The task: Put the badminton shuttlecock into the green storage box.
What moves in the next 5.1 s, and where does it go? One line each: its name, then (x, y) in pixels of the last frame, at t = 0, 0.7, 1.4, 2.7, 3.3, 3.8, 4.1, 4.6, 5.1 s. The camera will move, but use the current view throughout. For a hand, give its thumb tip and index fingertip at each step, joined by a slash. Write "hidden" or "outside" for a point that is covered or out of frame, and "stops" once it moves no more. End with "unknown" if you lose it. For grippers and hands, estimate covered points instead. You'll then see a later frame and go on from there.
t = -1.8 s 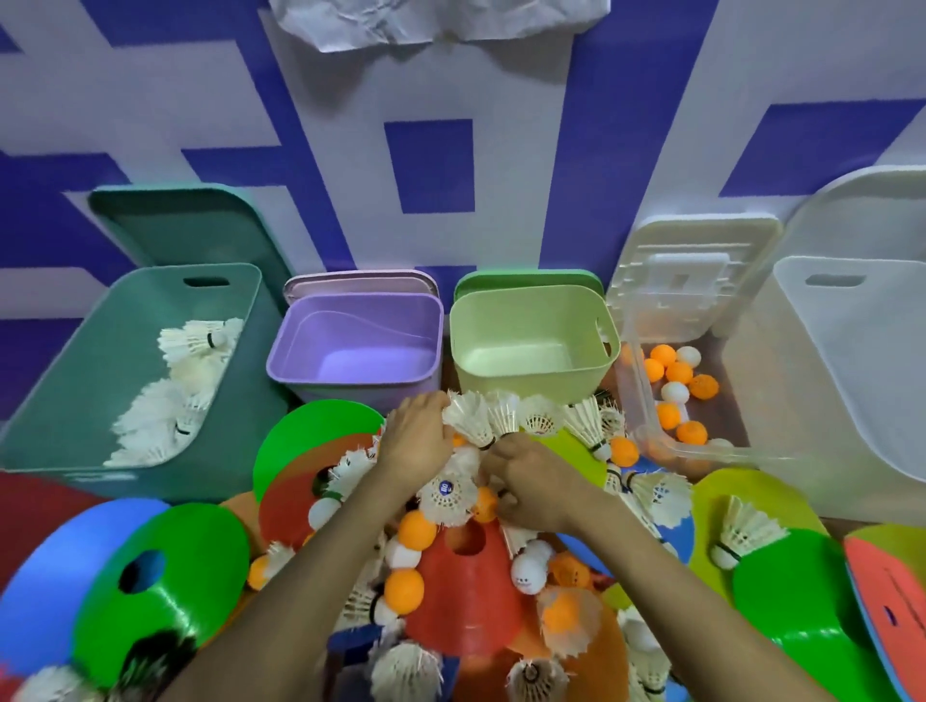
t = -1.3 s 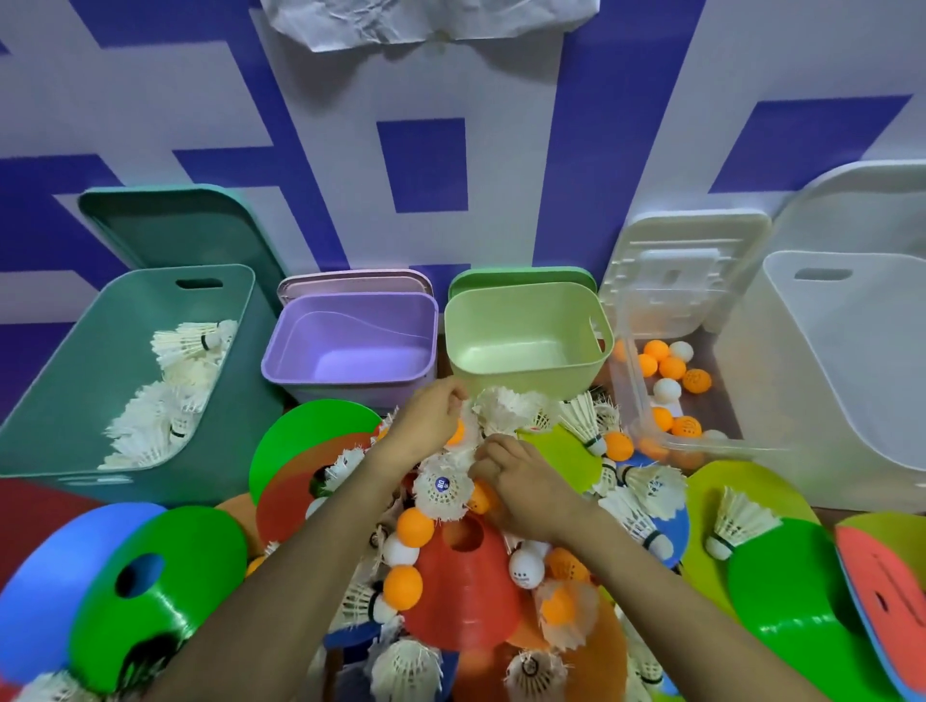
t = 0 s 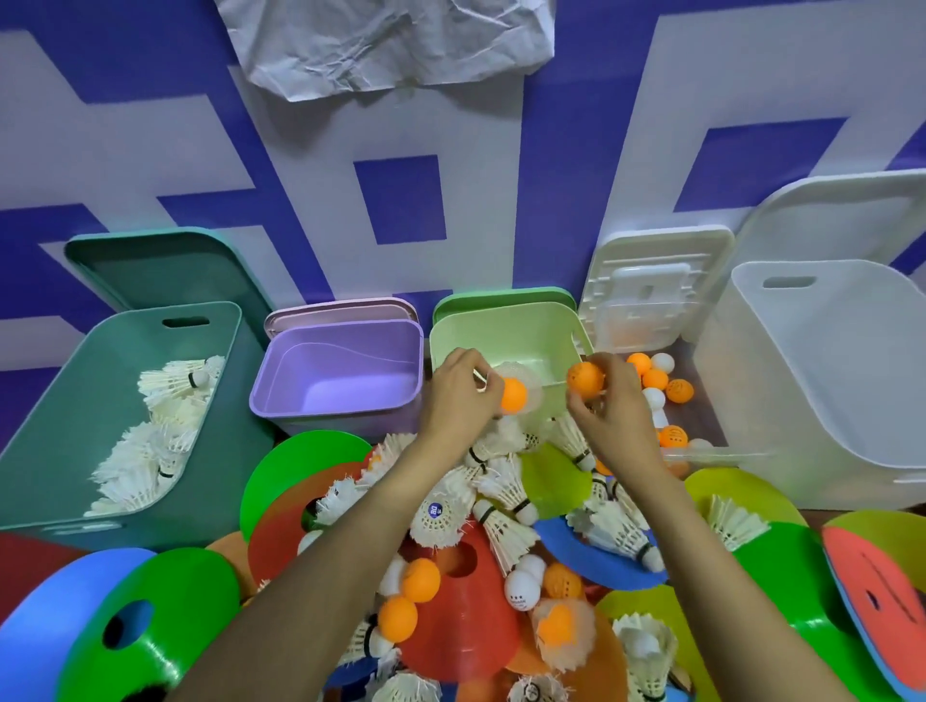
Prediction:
white shuttlecock: (509, 388) (683, 375) (667, 398) (609, 468) hidden hidden hidden hidden hidden
orange ping-pong ball: (511, 395) (642, 378) hidden hidden hidden hidden hidden hidden hidden
orange ping-pong ball: (603, 466) (603, 466) (613, 459) (647, 430) hidden hidden hidden hidden hidden
white shuttlecock: hidden hidden (493, 430) hidden (486, 404) (217, 377) (120, 437) (138, 453) (172, 456)
white shuttlecock: hidden hidden hidden hidden (559, 426) (261, 358) (117, 385) (151, 402) (190, 439)
left hand: (492, 372)/(490, 377) (632, 372)/(638, 371) (604, 473)/(609, 444) (552, 425)/(551, 402) (491, 412)/(485, 409) (200, 403)/(201, 404) (82, 454)/(86, 446) (114, 511)/(125, 494) (137, 464)/(146, 448)
right hand: (572, 387)/(589, 360) (681, 394)/(701, 371) (669, 409)/(691, 398) (620, 421)/(623, 395) (554, 426)/(551, 410) (263, 374)/(283, 378) (136, 394)/(157, 390) (142, 388)/(158, 379) (190, 425)/(198, 418)

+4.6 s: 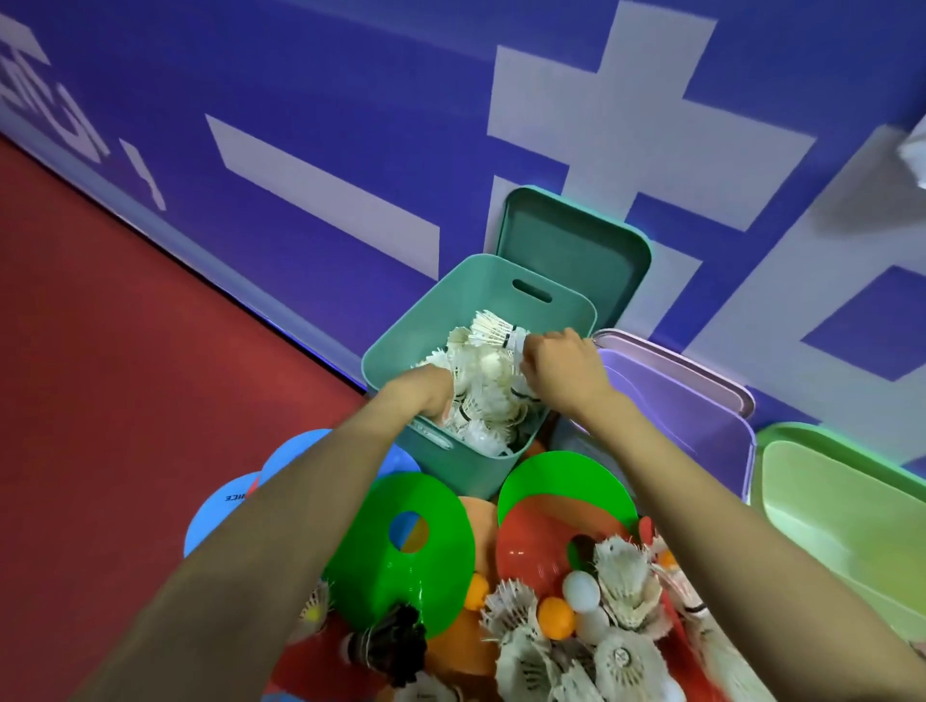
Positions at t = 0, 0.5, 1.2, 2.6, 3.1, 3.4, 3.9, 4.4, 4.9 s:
white shuttlecock: (446, 379) (480, 405) hidden hidden hidden hidden hidden hidden hidden
white shuttlecock: (521, 362) (524, 411) hidden hidden hidden hidden hidden hidden hidden
white shuttlecock: (509, 608) (509, 608) hidden (460, 381) (455, 390) hidden hidden hidden hidden
white shuttlecock: (625, 576) (625, 576) (620, 581) (524, 362) (524, 377) hidden hidden hidden hidden
white shuttlecock: (670, 572) (670, 572) hidden hidden hidden hidden hidden (674, 558) (653, 553)
left hand: (430, 425)/(436, 413) (483, 406)/(488, 394) (543, 612)/(520, 568) (432, 367)/(446, 362) (436, 384)/(447, 386) (475, 413)/(467, 395) (603, 599)/(606, 583) (604, 644)/(629, 623) (589, 649)/(642, 615)
right hand: (528, 349)/(535, 345) (537, 401)/(536, 396) (626, 571)/(608, 535) (534, 362)/(526, 363) (526, 396)/(521, 394) (542, 409)/(538, 390) (654, 600)/(644, 581) (665, 591)/(644, 584) (687, 553)/(675, 548)

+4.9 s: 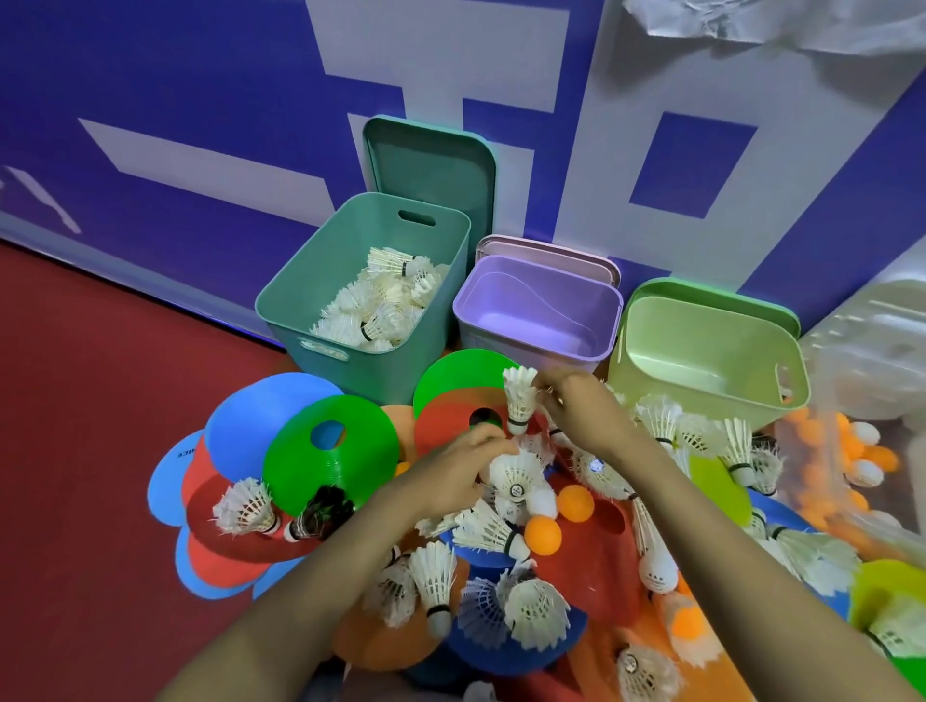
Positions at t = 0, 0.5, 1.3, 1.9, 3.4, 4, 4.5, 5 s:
white shuttlecock: (515, 479) (485, 355) (346, 243) (367, 267) hidden hidden hidden hidden
white shuttlecock: (519, 397) (517, 349) (409, 251) (415, 259) (423, 260) stops
orange ping-pong ball: (402, 469) (402, 469) hidden hidden hidden (414, 456) (603, 392) (835, 443)
white ping-pong ball: (473, 452) (473, 452) hidden hidden (466, 456) (483, 436) (687, 412) (891, 475)
left hand: (481, 481)/(519, 447) (480, 372)/(474, 370) (337, 245)/(339, 250) (355, 270)/(363, 282) (400, 478)/(414, 442) (417, 463)/(414, 433) (625, 410)/(619, 373) (846, 458)/(858, 417)
right hand: (544, 389)/(537, 389) (540, 345)/(533, 345) (428, 246)/(422, 249) (429, 260)/(425, 262) (480, 465)/(457, 435) (482, 442)/(476, 416) (678, 421)/(689, 392) (879, 494)/(881, 472)

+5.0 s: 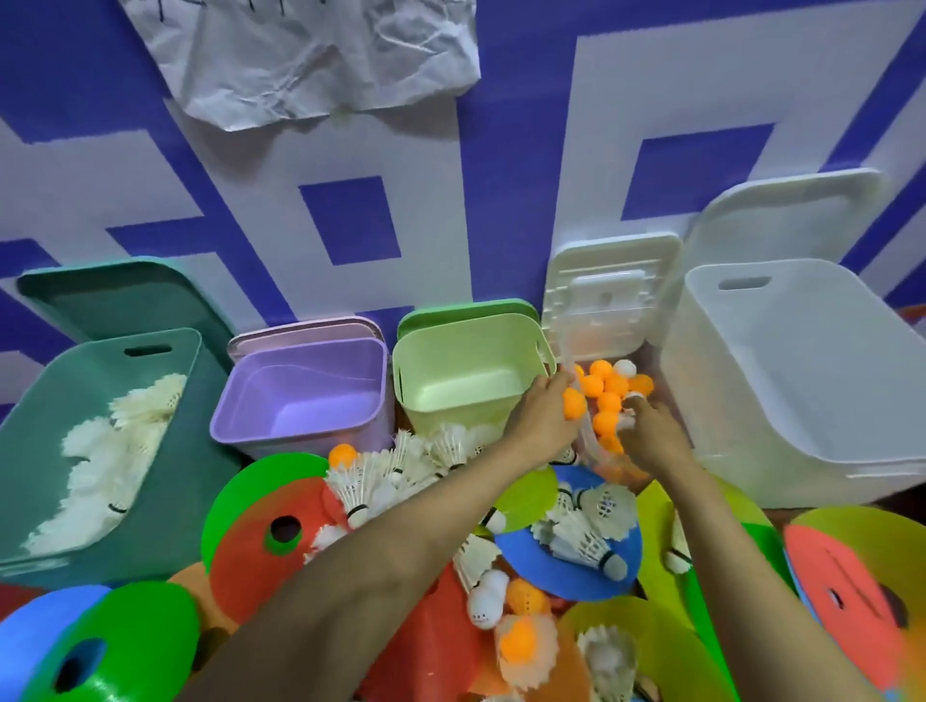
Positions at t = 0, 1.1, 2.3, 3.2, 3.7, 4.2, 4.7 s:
white ping-pong ball: hidden hidden (335, 575) (445, 404) (612, 384) (593, 392) (574, 400)
orange ping-pong ball: (343, 457) (343, 457) hidden (528, 373) (629, 419) hidden hidden
left hand: (579, 415)/(577, 375) (319, 485)/(319, 469) (305, 573)/(293, 557) (441, 416)/(435, 389) (621, 392)/(612, 362) (487, 442)/(495, 424) (374, 474)/(367, 466)
right hand: (628, 425)/(627, 404) (358, 461)/(343, 435) (327, 473)/(320, 458) (515, 382)/(519, 354) (628, 424)/(636, 404) (563, 440)/(561, 421) (456, 500)/(444, 475)

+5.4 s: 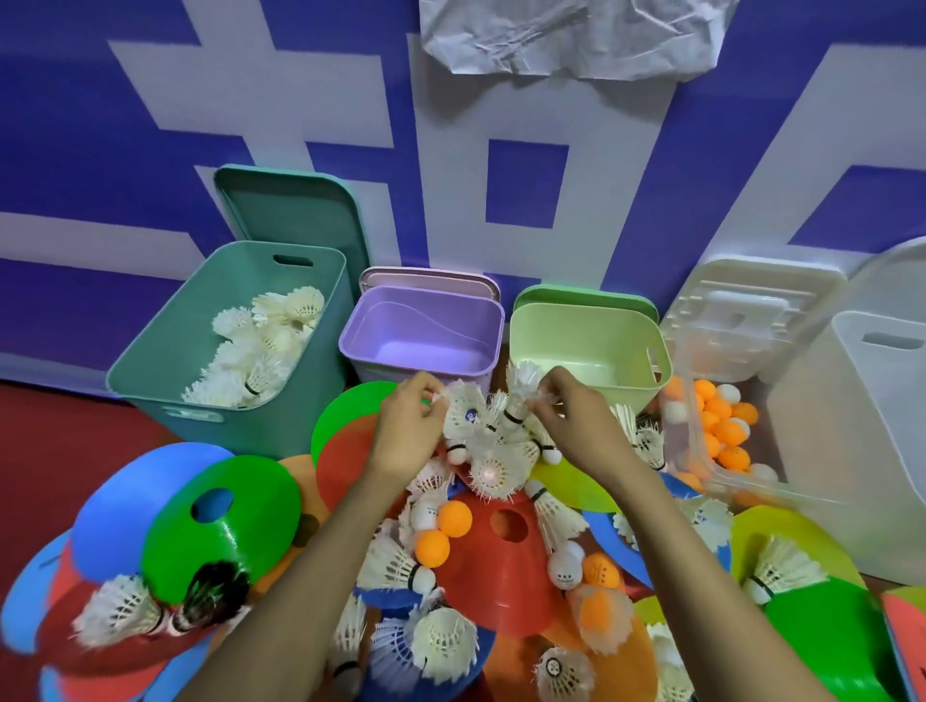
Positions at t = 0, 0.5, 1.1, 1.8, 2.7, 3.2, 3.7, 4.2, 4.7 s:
white shuttlecock with blue label: (463, 411) (272, 337) (264, 339) (281, 370) hidden hidden hidden hidden hidden
white shuttlecock: (522, 392) (322, 299) (297, 286) (301, 295) (301, 295) (301, 295) (301, 295) (301, 295) hidden
white shuttlecock: (452, 428) (452, 428) (452, 428) (452, 428) (452, 428) (471, 428) (456, 429) (265, 338) (222, 321)
white shuttlecock: hidden hidden hidden hidden hidden (495, 474) (493, 401) (351, 317) (285, 297)
left hand: (446, 398)/(446, 394) (230, 342)/(253, 330) (240, 339)/(250, 332) (243, 368)/(254, 368) (394, 412)/(404, 385) (447, 421)/(459, 394) (452, 418)/(448, 401) (262, 336)/(267, 339) (213, 321)/(219, 324)
right hand: (531, 397)/(542, 399) (333, 308)/(337, 310) (307, 291)/(304, 291) (317, 324)/(315, 314) (464, 415)/(463, 397) (511, 452)/(491, 440) (515, 384)/(508, 379) (379, 302)/(371, 297) (308, 281)/(297, 268)

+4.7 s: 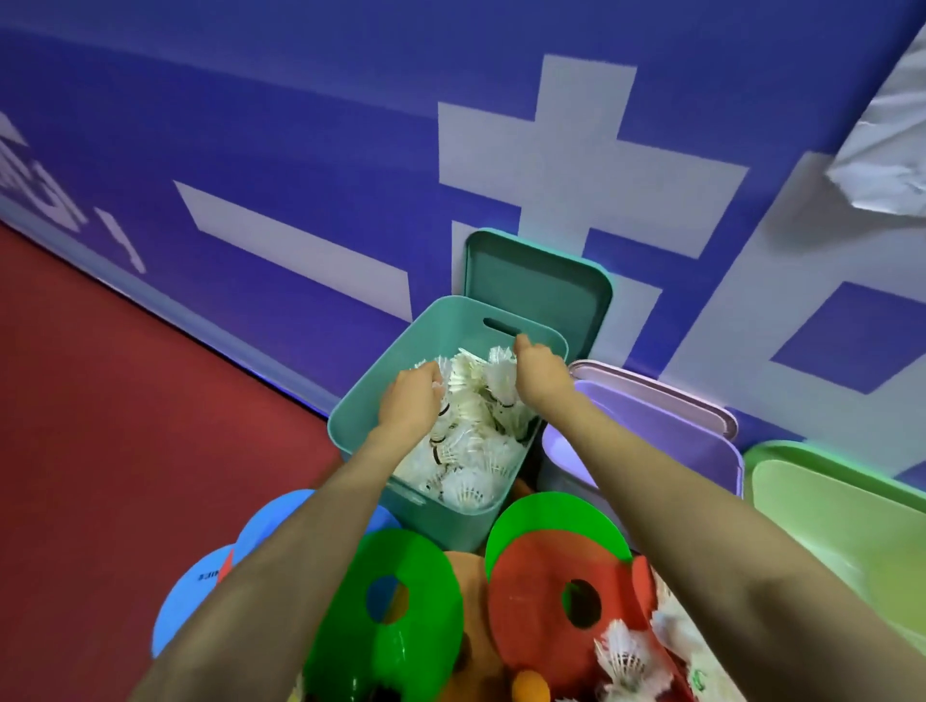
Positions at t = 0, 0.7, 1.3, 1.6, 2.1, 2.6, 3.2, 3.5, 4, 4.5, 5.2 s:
white shuttlecock: (437, 385) (467, 411) hidden hidden hidden hidden hidden hidden hidden hidden hidden
white shuttlecock: (503, 376) (513, 410) hidden hidden hidden hidden hidden hidden hidden hidden hidden
white shuttlecock with green label: (705, 674) (705, 674) (705, 674) (711, 683) (719, 633) (586, 462) (398, 394) (399, 417) (398, 422) stops
white shuttlecock: (827, 664) (827, 664) (827, 664) (816, 653) (815, 659) (674, 472) (465, 376) (440, 403) (445, 412) hidden hidden
left hand: (431, 384)/(435, 389) (461, 419)/(468, 396) (730, 633)/(721, 597) (685, 655)/(707, 636) (677, 611)/(715, 632) (575, 472)/(567, 451) (375, 406)/(379, 398) (375, 422)/(381, 420) (385, 421)/(407, 400) (608, 536)/(621, 521) (708, 646)/(697, 590)
right hand: (536, 369)/(523, 348) (536, 400)/(528, 384) (831, 657)/(824, 629) (806, 689)/(809, 632) (820, 678)/(827, 663) (679, 503)/(689, 500) (475, 381)/(475, 373) (461, 401)/(448, 399) (467, 418)/(457, 393) (698, 555)/(692, 527) (746, 696)/(751, 654)

